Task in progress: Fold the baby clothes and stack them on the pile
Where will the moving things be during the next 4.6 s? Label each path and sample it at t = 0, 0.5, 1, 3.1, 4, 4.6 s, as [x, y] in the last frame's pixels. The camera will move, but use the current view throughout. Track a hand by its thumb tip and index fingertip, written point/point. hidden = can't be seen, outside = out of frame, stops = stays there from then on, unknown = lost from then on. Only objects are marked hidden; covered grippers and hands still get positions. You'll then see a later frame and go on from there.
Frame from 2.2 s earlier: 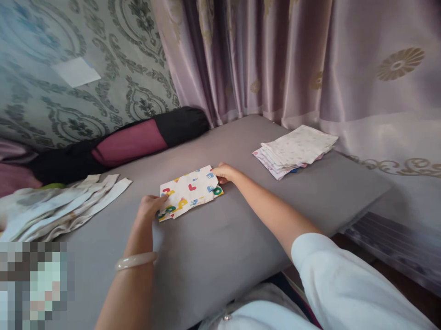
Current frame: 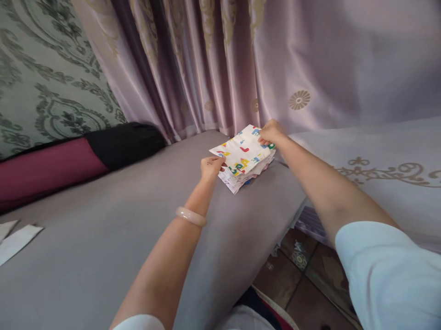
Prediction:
left hand: [226, 157]/[226, 161] [235, 162]/[237, 165] [238, 163]/[233, 160] [78, 252]/[87, 249] outside outside
right hand: [259, 135]/[258, 139] [263, 137]/[264, 138] [258, 144]/[259, 142] unknown

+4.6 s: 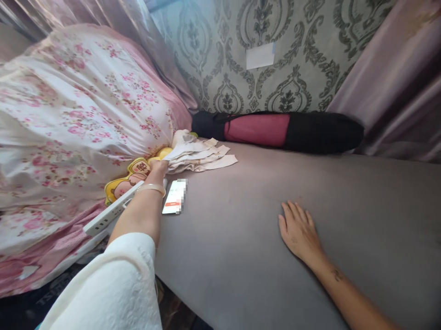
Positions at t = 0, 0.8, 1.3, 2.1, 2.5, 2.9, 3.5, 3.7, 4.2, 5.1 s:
white long-sleeved baby shirt with bear pocket: [185, 150] [203, 145] [245, 159] [281, 234] [283, 231] [288, 232] [291, 234] [289, 235] [301, 227] [360, 198]
left hand: [170, 162]/[166, 161] [196, 131]/[204, 132] [224, 135]/[240, 135] [278, 164]/[291, 172] [276, 177]/[288, 184] unknown
right hand: [283, 217]/[282, 205] [283, 217]/[283, 205] [285, 215]/[288, 201] [300, 270]/[275, 245] [311, 203]/[306, 208] [318, 201]/[309, 199] [332, 204]/[319, 200] [332, 201]/[322, 199] [388, 203]/[370, 199] outside

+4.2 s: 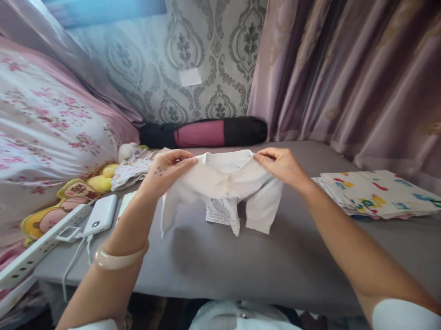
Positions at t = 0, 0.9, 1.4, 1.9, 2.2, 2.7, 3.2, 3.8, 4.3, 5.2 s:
white long-sleeved baby shirt with bear pocket: [224, 186] [245, 157] [244, 146] [239, 155] [238, 157] [239, 159] [236, 146] [241, 155] [238, 158] [234, 205]
left hand: [200, 162]/[194, 159] [211, 124]/[207, 126] [212, 116]/[210, 120] unknown
right hand: [254, 156]/[253, 158] [281, 122]/[279, 128] [278, 117]/[275, 121] [269, 122]/[269, 126] [272, 125]/[269, 128] [270, 125]/[269, 127] [267, 116]/[268, 121] [271, 111]/[272, 117] [270, 119]/[268, 123] [254, 162]/[254, 163]

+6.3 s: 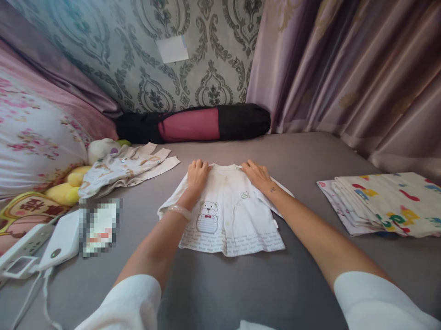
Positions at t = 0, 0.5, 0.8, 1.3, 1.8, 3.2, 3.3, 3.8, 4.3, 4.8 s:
left hand: [211, 167]/[208, 169] [210, 168]/[205, 171] [197, 169]/[193, 174] [177, 185]/[182, 183] [186, 184]/[188, 183] [165, 180]/[164, 179] unknown
right hand: [242, 169]/[243, 170] [243, 168]/[243, 168] [253, 169]/[255, 175] [284, 194]/[284, 196] [292, 181]/[292, 184] [294, 183]/[292, 182] [294, 183]/[291, 182] [295, 193]/[294, 194] [269, 228]/[280, 237] [265, 230]/[268, 226]

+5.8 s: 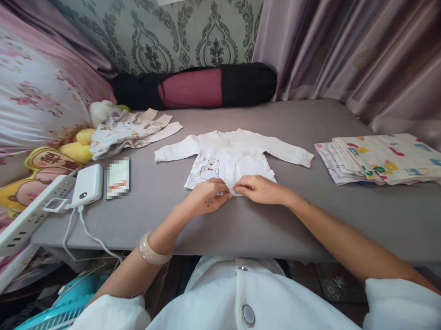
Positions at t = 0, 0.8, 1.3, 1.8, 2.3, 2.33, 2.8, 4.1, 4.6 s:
left hand: [230, 193]/[228, 197] [226, 161]/[222, 150] [226, 178]/[221, 164] [241, 174]/[236, 163] [245, 176]/[238, 162] [245, 176]/[238, 162] [242, 169]/[237, 160] [222, 163]/[217, 154] [223, 160]/[210, 152]
right hand: [237, 186]/[239, 193] [233, 161]/[233, 149] [236, 183]/[235, 169] [247, 169]/[245, 161] [239, 158]/[239, 148] [238, 157]/[239, 148] [243, 129]/[240, 129] [216, 130]/[216, 131] [219, 135]/[217, 128]

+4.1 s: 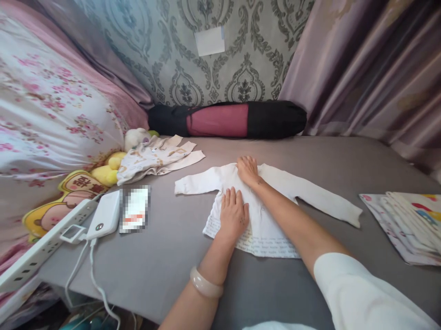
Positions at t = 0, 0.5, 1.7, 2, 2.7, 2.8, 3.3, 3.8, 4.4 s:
white long-sleeved baby shirt with bear pocket: [249, 204] [249, 204] [249, 204] [249, 204] [254, 206] [254, 206] [262, 210] [254, 207] [257, 209]
left hand: [245, 205]/[239, 192] [246, 202]/[232, 189] [273, 198]/[273, 188] [283, 195]/[280, 186] [286, 190]/[281, 178] [285, 192]/[281, 178] unknown
right hand: [239, 164]/[238, 164] [242, 171]/[241, 163] [318, 191]/[309, 188] [330, 195]/[325, 191] [340, 201]/[341, 201] [338, 198]/[338, 198] [332, 166]/[331, 165] [281, 165]/[281, 165] [278, 166]/[280, 168]

